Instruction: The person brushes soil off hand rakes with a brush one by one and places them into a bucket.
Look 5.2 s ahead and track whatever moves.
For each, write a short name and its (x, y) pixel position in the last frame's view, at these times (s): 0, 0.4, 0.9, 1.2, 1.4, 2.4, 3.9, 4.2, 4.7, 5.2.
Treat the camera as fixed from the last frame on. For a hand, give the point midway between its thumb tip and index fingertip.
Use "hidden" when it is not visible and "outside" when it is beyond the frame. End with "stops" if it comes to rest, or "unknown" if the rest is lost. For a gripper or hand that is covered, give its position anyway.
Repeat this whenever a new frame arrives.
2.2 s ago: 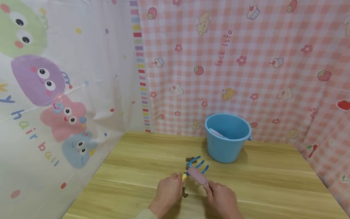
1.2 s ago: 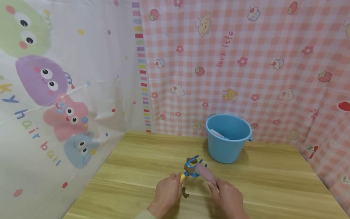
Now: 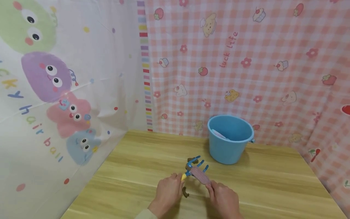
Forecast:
pink brush: (202, 178) (205, 176) (201, 179) (203, 178) (204, 177) (204, 177) (209, 175) (205, 179) (208, 177) (210, 177)
right hand: (207, 184) (210, 183) (204, 183) (207, 183) (207, 182) (208, 183) (211, 180) (208, 182) (210, 181) (213, 181)

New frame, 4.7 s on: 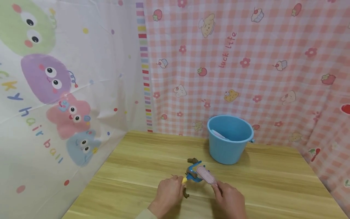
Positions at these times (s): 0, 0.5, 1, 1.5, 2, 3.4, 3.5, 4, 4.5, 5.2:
pink brush: (208, 178) (210, 177) (207, 178) (211, 176) (206, 176) (207, 171) (204, 173) (206, 174) (211, 175) (208, 175)

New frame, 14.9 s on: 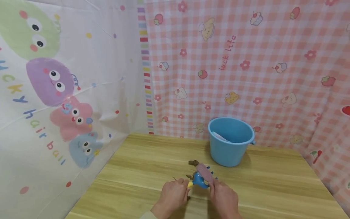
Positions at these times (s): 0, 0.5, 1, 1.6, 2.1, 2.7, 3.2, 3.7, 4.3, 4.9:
blue hand rake with yellow handle: (198, 180) (199, 180) (200, 181) (199, 180) (193, 174) (190, 173) (191, 174) (186, 167) (188, 169) (188, 169)
pink brush: (207, 175) (204, 173) (208, 173) (207, 173) (204, 176) (209, 170) (208, 173) (214, 165) (213, 167) (213, 168)
left hand: (186, 184) (188, 184) (188, 185) (186, 185) (182, 178) (180, 178) (181, 177) (176, 174) (179, 178) (180, 177)
right hand: (210, 180) (207, 177) (210, 179) (211, 177) (208, 182) (210, 178) (211, 179) (216, 171) stops

